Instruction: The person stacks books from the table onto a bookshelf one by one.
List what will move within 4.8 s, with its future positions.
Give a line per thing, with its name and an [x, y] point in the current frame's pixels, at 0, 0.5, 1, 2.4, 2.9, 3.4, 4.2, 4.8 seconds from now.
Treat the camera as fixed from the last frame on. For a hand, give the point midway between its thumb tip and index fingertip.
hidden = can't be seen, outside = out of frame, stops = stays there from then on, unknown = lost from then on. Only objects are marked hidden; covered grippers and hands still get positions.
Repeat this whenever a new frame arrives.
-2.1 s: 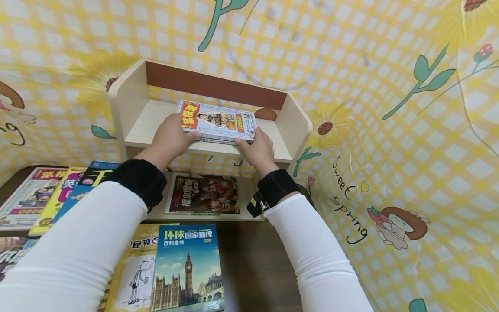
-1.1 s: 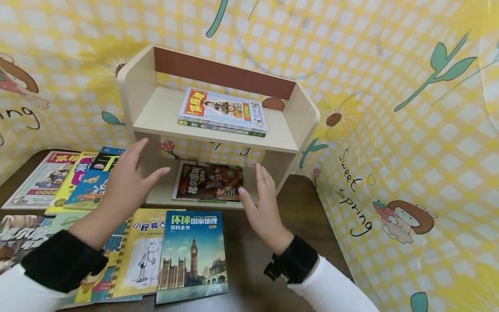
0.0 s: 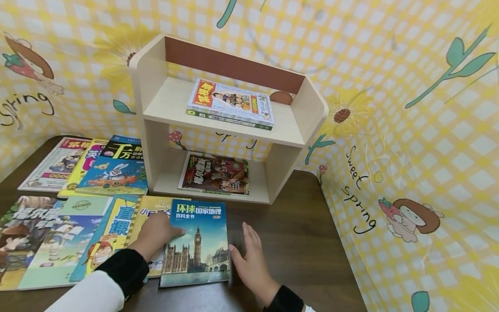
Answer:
blue geography book with Big Ben cover: [196, 241] [196, 241] [199, 239] [202, 229] [207, 238] [210, 245] [214, 251] [209, 222]
left hand: [168, 230] [173, 234] [173, 221] [170, 209] [158, 202] [171, 213] [171, 227] [165, 214]
right hand: [230, 231] [230, 235] [228, 237] [222, 226] [230, 223] [232, 227] [234, 229] [245, 208]

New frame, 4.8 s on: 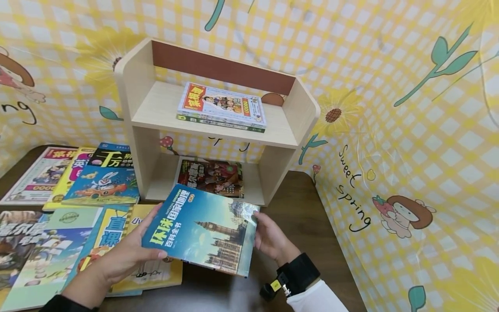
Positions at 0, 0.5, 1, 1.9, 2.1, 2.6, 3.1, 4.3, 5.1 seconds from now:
blue geography book with Big Ben cover: [204, 230] [198, 211] [201, 209] [206, 202] [207, 201] [208, 189] [208, 182] [211, 170] [210, 171]
left hand: [158, 222] [155, 215] [161, 215] [174, 209] [176, 207] [177, 198] [178, 192] [181, 183] [176, 187]
right hand: [241, 212] [227, 218] [228, 221] [227, 213] [225, 211] [228, 202] [228, 198] [230, 188] [231, 193]

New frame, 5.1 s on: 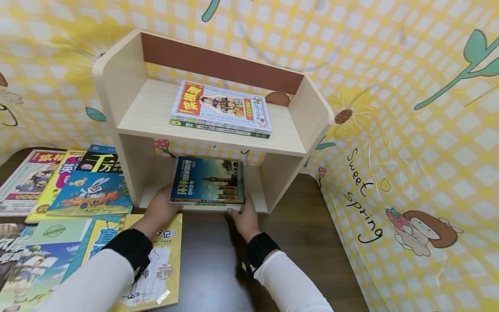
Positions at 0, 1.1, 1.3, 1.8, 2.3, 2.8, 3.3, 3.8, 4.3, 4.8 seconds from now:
blue geography book with Big Ben cover: [208, 180] [210, 195] stops
yellow Diary of a Wimpy Kid book: [157, 264] [157, 264] [157, 264] [145, 267] [146, 264] [176, 258] [192, 251] [198, 263] [203, 282] [209, 278]
left hand: [172, 194] [120, 256] [122, 261] [122, 262] [124, 244] [152, 235] [163, 234] [165, 234] [165, 233] [168, 247]
right hand: [231, 200] [220, 235] [220, 237] [224, 241] [221, 243] [199, 253] [206, 240] [215, 240] [220, 248] [222, 242]

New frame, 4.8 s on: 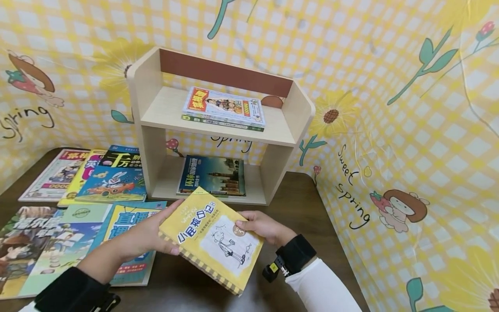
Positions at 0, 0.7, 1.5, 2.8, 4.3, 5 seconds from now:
yellow Diary of a Wimpy Kid book: [212, 240] [205, 241] [201, 200] [217, 153] [226, 114] [226, 105]
left hand: [178, 218] [171, 223] [164, 200] [179, 156] [196, 116] [196, 110]
right hand: [224, 221] [225, 216] [233, 200] [251, 170] [254, 126] [249, 116]

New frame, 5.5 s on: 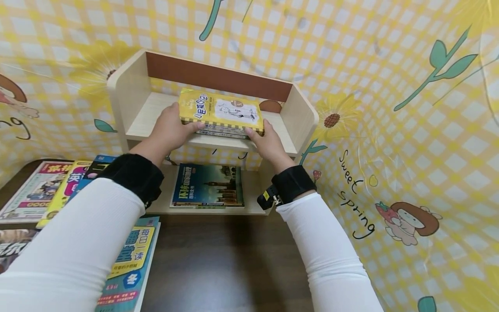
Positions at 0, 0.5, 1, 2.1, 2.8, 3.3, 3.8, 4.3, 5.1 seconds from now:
blue and yellow cartoon book: [131, 266] [131, 266] [131, 266] [131, 266] [131, 270] [131, 273] [176, 254] [185, 235] [203, 253]
left hand: [189, 116] [190, 115] [177, 115] [96, 266] unknown
right hand: [243, 123] [246, 122] [251, 127] [223, 226] [221, 237] [215, 242] [200, 246] [207, 229] [224, 230]

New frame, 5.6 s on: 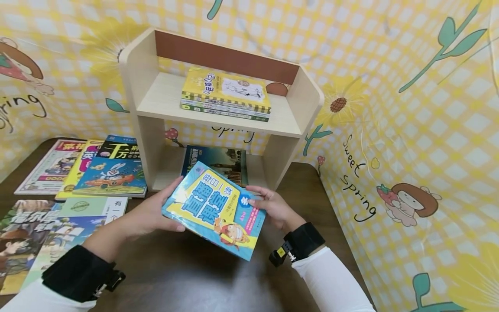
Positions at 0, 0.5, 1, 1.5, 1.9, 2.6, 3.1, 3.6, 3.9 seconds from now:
blue and yellow cartoon book: [215, 209] [218, 199] [212, 192] [203, 182] [208, 181] [213, 183] [214, 182] [214, 178] [214, 173]
left hand: [178, 196] [180, 192] [173, 190] [167, 186] [173, 186] [180, 188] [184, 187] [185, 183] [185, 178]
right hand: [239, 194] [249, 180] [236, 186] [222, 192] [228, 191] [230, 192] [228, 190] [231, 187] [231, 183]

